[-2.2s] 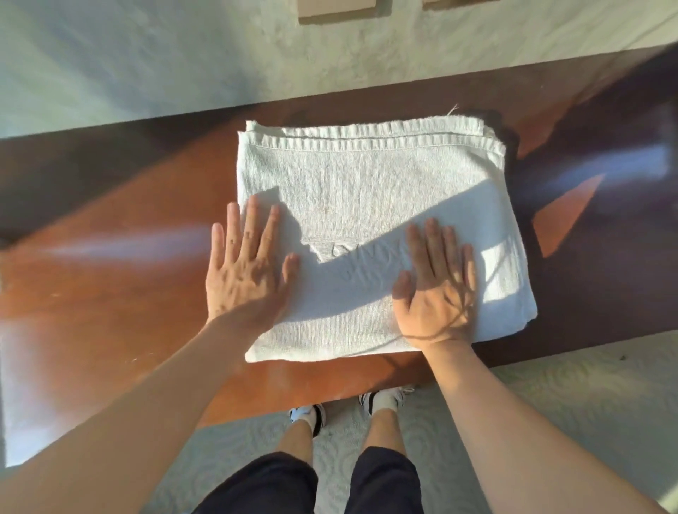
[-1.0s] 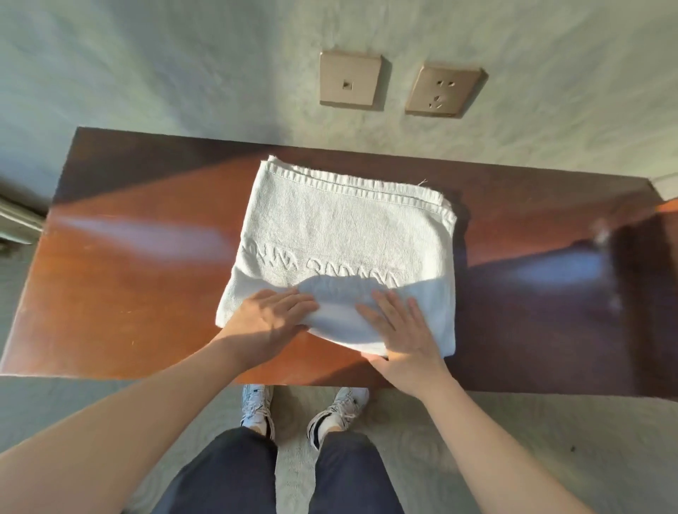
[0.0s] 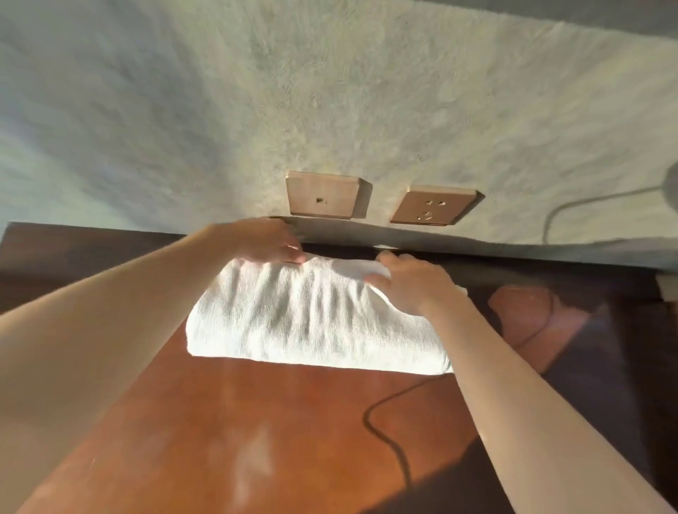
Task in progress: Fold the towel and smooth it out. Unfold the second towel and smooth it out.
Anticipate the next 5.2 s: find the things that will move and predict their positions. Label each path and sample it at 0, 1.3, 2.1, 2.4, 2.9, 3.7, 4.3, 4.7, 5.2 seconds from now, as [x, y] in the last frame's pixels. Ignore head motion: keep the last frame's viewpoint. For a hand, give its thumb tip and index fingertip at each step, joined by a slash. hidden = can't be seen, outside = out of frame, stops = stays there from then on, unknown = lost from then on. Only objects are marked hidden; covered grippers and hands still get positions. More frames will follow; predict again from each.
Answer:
white towel with embossed lettering: [323, 316] [330, 325] [104, 333] [91, 269] [77, 269] [104, 277] stops
left hand: [307, 257]/[299, 268] [250, 296]/[238, 264] outside/[1, 273] outside [24, 264]/[35, 224] [69, 333]/[88, 273] outside unknown
right hand: [366, 270]/[378, 261] [401, 307]/[413, 279] [173, 306]/[218, 281] [157, 241]/[200, 237] [118, 250]/[147, 221] [150, 316]/[182, 271] outside unknown

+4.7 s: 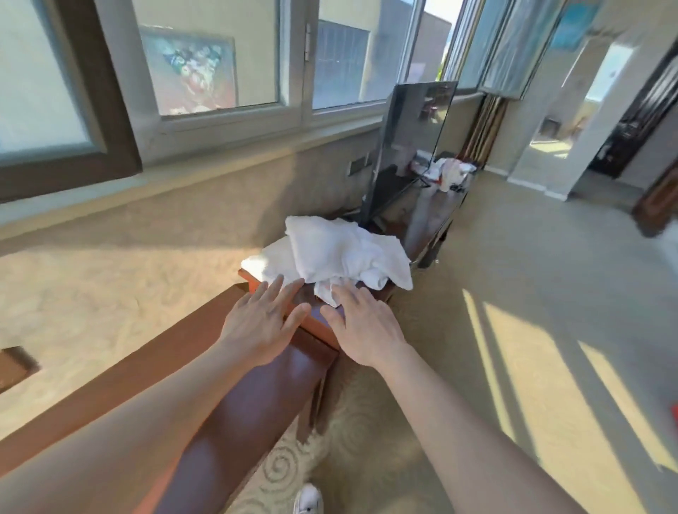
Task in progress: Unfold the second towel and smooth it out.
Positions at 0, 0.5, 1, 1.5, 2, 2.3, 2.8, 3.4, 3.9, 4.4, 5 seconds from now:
white towel with frayed edges: [344, 252] [344, 252] [347, 255] [339, 269] [342, 253] [321, 242] [227, 362] [153, 428] [152, 445] [147, 461] [159, 459]
left hand: [305, 303]/[301, 275] [358, 264]/[352, 258] [345, 234]/[329, 234] [334, 238]/[327, 235] [336, 218]/[330, 223] [309, 209]/[306, 213] [189, 325]/[181, 352] [122, 427]/[95, 437] [108, 477]/[89, 460] [103, 483]/[88, 462] [134, 483]/[118, 466]
right hand: [325, 305]/[334, 284] [400, 259]/[404, 255] [373, 235]/[376, 232] [354, 242]/[359, 245] [357, 213]/[361, 224] [334, 196]/[347, 206] [231, 291]/[256, 294] [152, 399]/[148, 384] [122, 441]/[121, 410] [130, 447]/[126, 411] [156, 440]/[147, 410]

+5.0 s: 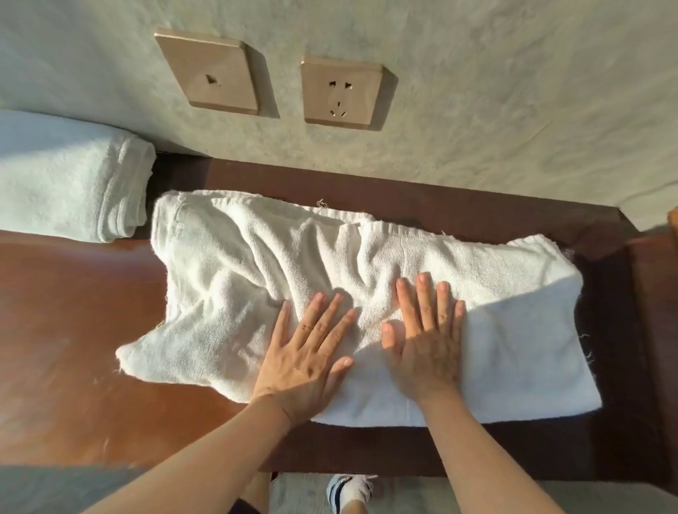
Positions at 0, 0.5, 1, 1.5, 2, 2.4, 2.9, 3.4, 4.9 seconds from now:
white towel with frayed edges: [366, 313] [363, 322] [359, 316] [349, 305] [350, 309] [352, 310] [358, 319] [342, 313] [374, 308]
left hand: [348, 354]/[347, 311] [251, 313]/[245, 269] [218, 245]/[198, 207] [225, 205]/[215, 219] [195, 185]/[165, 169] [186, 305]/[138, 329] [195, 316]/[188, 280] [415, 321]/[393, 278] [422, 324]/[416, 283]
right hand: [390, 324]/[407, 280] [279, 324]/[296, 281] [281, 321]/[297, 278] [283, 322]/[298, 275] [284, 319]/[297, 275] [287, 316]/[297, 272] [284, 309]/[295, 270] [435, 260]/[438, 240] [426, 252]/[443, 239]

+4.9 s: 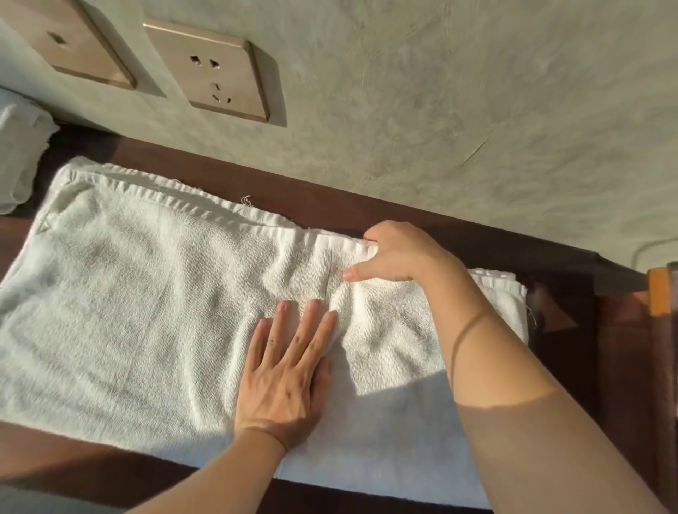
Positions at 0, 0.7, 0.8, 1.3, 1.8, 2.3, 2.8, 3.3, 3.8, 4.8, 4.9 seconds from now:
white towel with frayed edges: [265, 334] [254, 334] [252, 329] [259, 344] [272, 353] [296, 351] [309, 353] [309, 353] [260, 348] [261, 335] [261, 334]
left hand: [322, 360]/[325, 311] [333, 371]/[329, 310] [334, 369]/[330, 310] [342, 372]/[337, 315] [380, 401]/[395, 354] [400, 412]/[404, 350] [399, 406]/[398, 344] [404, 407]/[403, 345] [302, 371]/[321, 326] [156, 292]/[158, 237] [156, 290]/[163, 236]
right hand: [339, 278]/[367, 264] [394, 297]/[427, 258] [404, 288]/[434, 252] [410, 388]/[449, 349] [400, 422]/[433, 376] [498, 299]/[527, 273] [431, 381]/[458, 341] [447, 427]/[482, 389] [359, 386]/[391, 348] [163, 326]/[190, 285] [173, 323]/[201, 283]

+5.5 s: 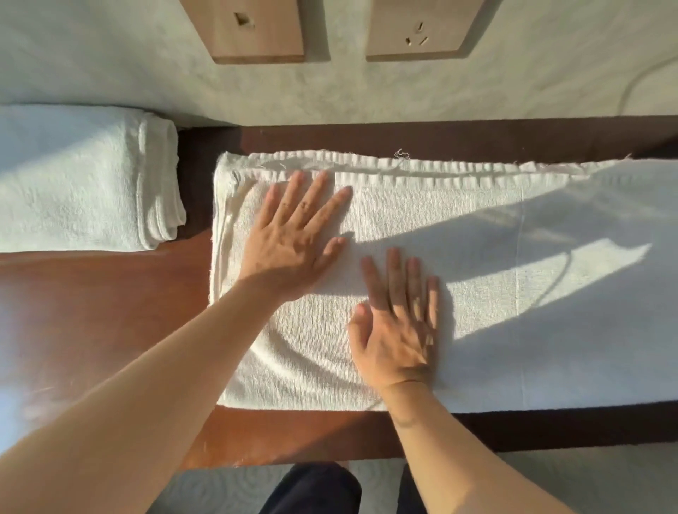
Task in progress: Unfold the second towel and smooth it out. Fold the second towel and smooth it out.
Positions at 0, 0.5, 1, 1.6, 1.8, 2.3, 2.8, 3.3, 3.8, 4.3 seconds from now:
white towel with frayed edges: [450, 286] [451, 285] [465, 286] [460, 272] [476, 266] [522, 267] [485, 291] [350, 283] [342, 282] [350, 276]
left hand: [341, 234]/[338, 182] [321, 336]/[311, 287] [347, 319]/[344, 280] [636, 221]/[630, 183] outside outside [526, 198]/[488, 222] [253, 205]/[224, 201] [259, 209]/[249, 193] [272, 319]/[235, 296]
right hand: [363, 307]/[375, 257] [364, 302]/[374, 258] [399, 312]/[400, 267] outside outside outside [470, 282]/[469, 273] [243, 292]/[254, 279] [374, 223]/[371, 191] [388, 246]/[394, 201]

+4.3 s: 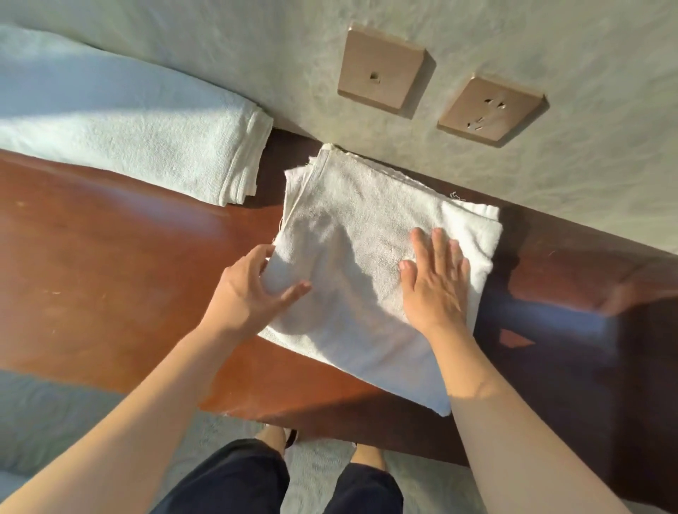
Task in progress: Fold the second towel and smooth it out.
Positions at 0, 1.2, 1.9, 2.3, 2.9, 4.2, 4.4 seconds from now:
white towel with frayed edges: [376, 276] [375, 274] [379, 271] [379, 273] [378, 288] [396, 217] [396, 215]
left hand: [315, 285]/[282, 263] [368, 289]/[359, 247] [363, 298]/[350, 250] [363, 298]/[355, 251] [341, 415]/[335, 353] [390, 162]/[378, 155] [409, 207]/[402, 174]
right hand: [409, 263]/[420, 232] [394, 262]/[400, 230] [443, 264]/[467, 241] [410, 304]/[437, 275] [361, 407]/[395, 341] [418, 171]/[427, 176] [434, 170]/[432, 163]

